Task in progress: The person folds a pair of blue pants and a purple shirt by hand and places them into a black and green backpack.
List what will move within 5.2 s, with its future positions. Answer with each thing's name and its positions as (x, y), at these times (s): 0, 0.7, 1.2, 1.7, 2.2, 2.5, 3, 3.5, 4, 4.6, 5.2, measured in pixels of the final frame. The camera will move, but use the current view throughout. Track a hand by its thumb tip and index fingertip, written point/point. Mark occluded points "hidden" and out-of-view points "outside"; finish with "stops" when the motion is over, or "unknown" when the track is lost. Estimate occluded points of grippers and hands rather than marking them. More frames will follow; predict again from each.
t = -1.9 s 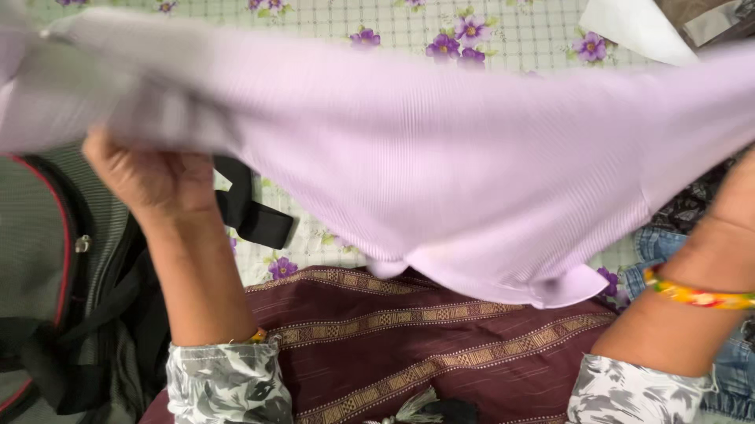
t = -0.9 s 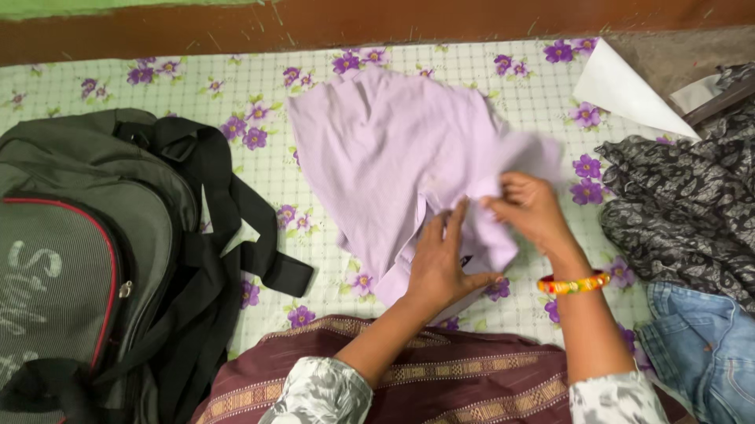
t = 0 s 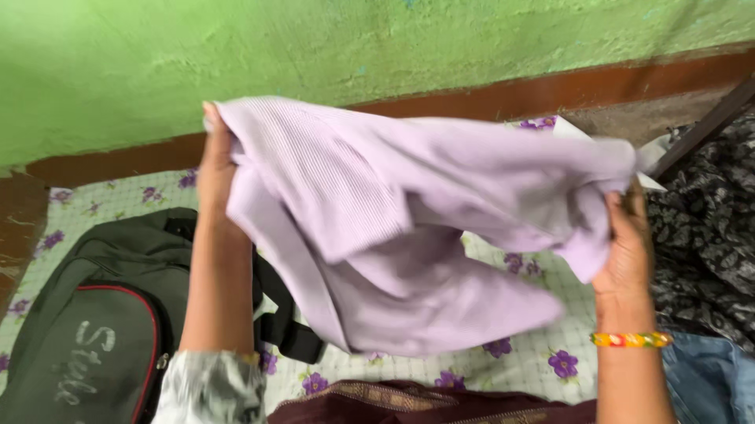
purple polo shirt: (407, 218) (390, 253) (390, 238) (328, 70) (414, 221) (435, 237) (423, 239) stops
left hand: (218, 121)/(254, 129) (298, 256)/(270, 229) (318, 279)/(323, 270) outside (361, 326)/(369, 329) (395, 369)/(393, 355) (378, 267)/(360, 233) (372, 268)/(350, 235) (369, 267)/(347, 234) (365, 271)/(344, 238) (363, 269)/(341, 237)
right hand: (585, 204)/(587, 182) (533, 244)/(549, 246) (517, 228)/(520, 219) outside (554, 237)/(548, 225) (573, 273)/(571, 257) (389, 279)/(395, 237) (490, 219)/(515, 193) (458, 198)/(469, 166) (450, 288)/(463, 245) (589, 269)/(601, 271)

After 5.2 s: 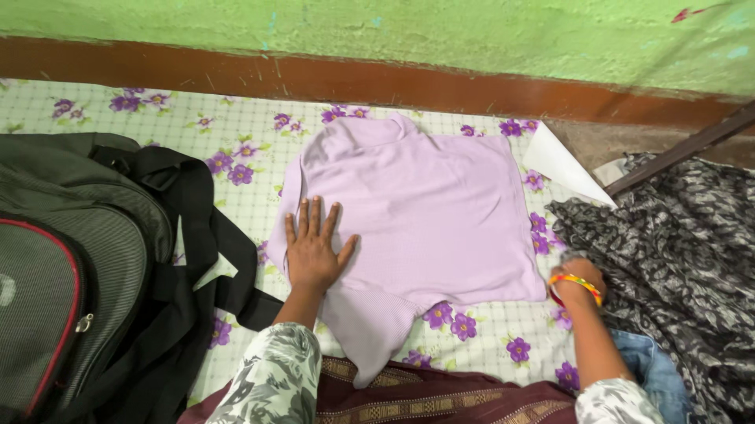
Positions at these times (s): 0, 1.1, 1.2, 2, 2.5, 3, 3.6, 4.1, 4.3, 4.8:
purple polo shirt: (413, 218) (440, 207) (455, 194) (437, 247) (426, 228) (441, 249) (431, 241) (430, 221) stops
left hand: (355, 237)/(335, 201) (337, 220)/(333, 214) (353, 174)/(350, 165) (345, 205)/(325, 183) (288, 205)/(277, 209) (322, 295)/(314, 292) (351, 165)/(340, 151) (467, 160)/(463, 136) (505, 168)/(506, 159) (488, 254)/(493, 220)
right hand: (552, 264)/(561, 266) (475, 117)/(495, 106) (537, 85)/(558, 65) (462, 298)/(455, 278) (531, 270)/(551, 254) (544, 284)/(558, 271) (529, 263)/(533, 233) (541, 265)/(554, 263) (537, 272)/(560, 267) (548, 295)/(562, 282)

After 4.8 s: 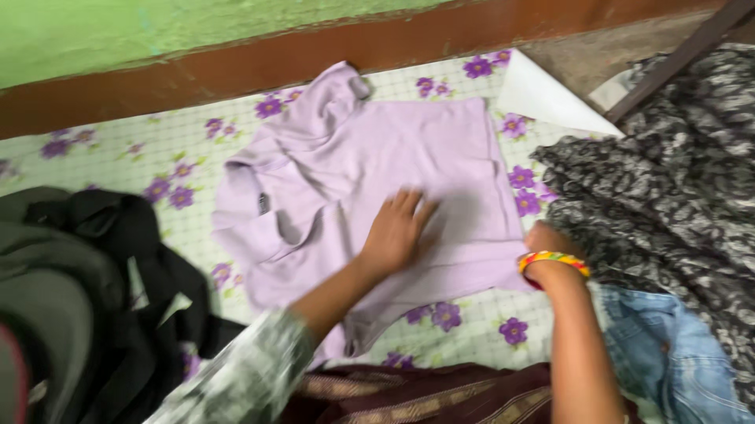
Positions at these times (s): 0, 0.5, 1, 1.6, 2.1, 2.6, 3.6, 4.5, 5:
purple polo shirt: (377, 206) (378, 221) (346, 220) (317, 232) (287, 228) (301, 232) (306, 225) (327, 234) (327, 234)
left hand: (435, 236)/(433, 198) (316, 301)/(309, 287) (257, 247)/(240, 226) (222, 236)/(214, 237) (205, 229)/(195, 235) (172, 198)/(158, 178) (182, 206)/(175, 194) (265, 237)/(233, 197) (258, 238)/(231, 199)
right hand: (517, 262)/(532, 244) (491, 245)/(506, 223) (415, 263)/(411, 234) (250, 163)/(267, 140) (227, 220)/(219, 211) (236, 240)/(229, 212) (239, 238)/(231, 213) (329, 257)/(344, 195) (461, 231)/(492, 197)

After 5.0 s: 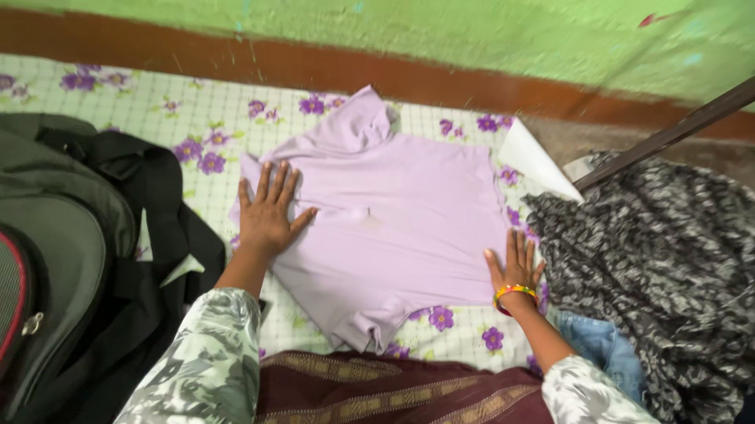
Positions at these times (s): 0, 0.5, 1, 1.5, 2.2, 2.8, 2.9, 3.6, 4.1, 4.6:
purple polo shirt: (383, 221) (398, 217) (404, 228) (398, 209) (423, 218) (421, 233) (425, 244) (417, 232) (408, 250) (409, 244)
left hand: (315, 211)/(299, 169) (498, 311)/(507, 298) (466, 274)/(462, 257) (365, 334)/(348, 304) (357, 314)/(355, 306) (387, 232)/(383, 186) (388, 263)/(380, 211) (419, 144)/(402, 107) (366, 140)/(339, 104) (374, 95)/(371, 99)
right hand: (484, 250)/(514, 227) (495, 177)/(512, 171) (460, 209)/(486, 162) (450, 276)/(455, 267) (395, 341)/(388, 315) (397, 334)/(390, 303) (403, 351)/(395, 323) (389, 366)/(356, 321) (446, 258)/(462, 228) (505, 231)/(502, 229)

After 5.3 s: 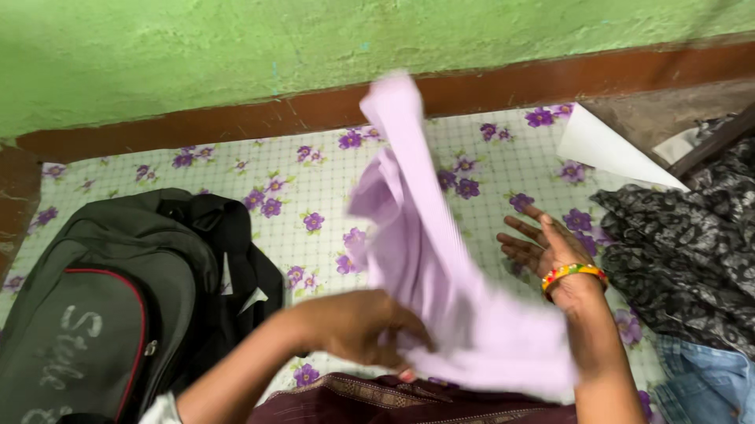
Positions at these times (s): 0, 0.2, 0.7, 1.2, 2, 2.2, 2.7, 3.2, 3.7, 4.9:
purple polo shirt: (436, 265) (426, 276) (446, 270) (444, 285) (437, 232) (436, 232) (441, 234) (450, 238) (444, 238) (439, 240)
left hand: (411, 357)/(429, 336) (392, 283)/(375, 269) (332, 283)/(317, 276) (388, 181)/(372, 161) (325, 282)/(313, 249) (419, 346)/(423, 298) (416, 354)/(417, 337) (328, 274)/(324, 257) (368, 244)/(343, 212) (422, 363)/(431, 342)
right hand: (546, 219)/(525, 214) (500, 239)/(501, 229) (556, 278)/(577, 263) (523, 263)/(534, 247) (531, 269)/(561, 251) (532, 269)/(558, 240) (563, 264)/(582, 241) (592, 265)/(616, 265) (573, 267)/(585, 254) (572, 278)/(584, 253)

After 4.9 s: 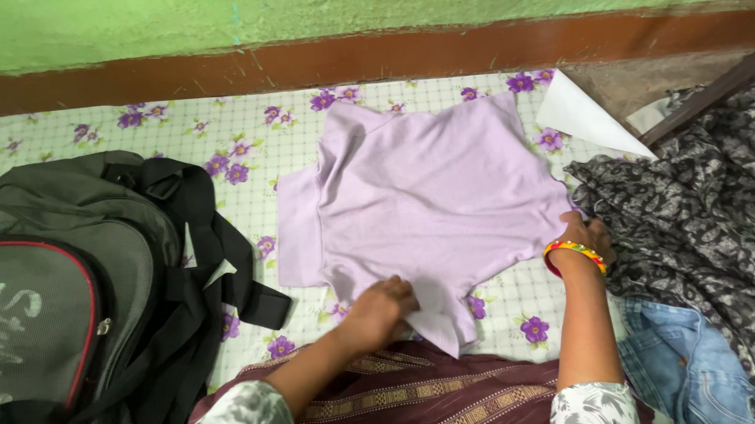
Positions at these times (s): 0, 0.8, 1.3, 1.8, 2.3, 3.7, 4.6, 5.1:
purple polo shirt: (425, 206) (426, 197) (429, 211) (421, 212) (412, 212) (421, 230) (421, 224) (418, 216)
left hand: (408, 328)/(416, 307) (357, 237)/(355, 248) (329, 294)/(337, 259) (330, 283)/(331, 267) (341, 266)/(339, 245) (337, 221)/(333, 217) (345, 202)/(333, 203) (356, 237)/(338, 234)
right hand: (555, 243)/(568, 218) (524, 253)/(533, 223) (566, 250)/(571, 240) (560, 279)/(572, 262) (422, 240)/(434, 214) (441, 221)/(439, 216) (404, 241)/(418, 207) (423, 244)/(442, 218)

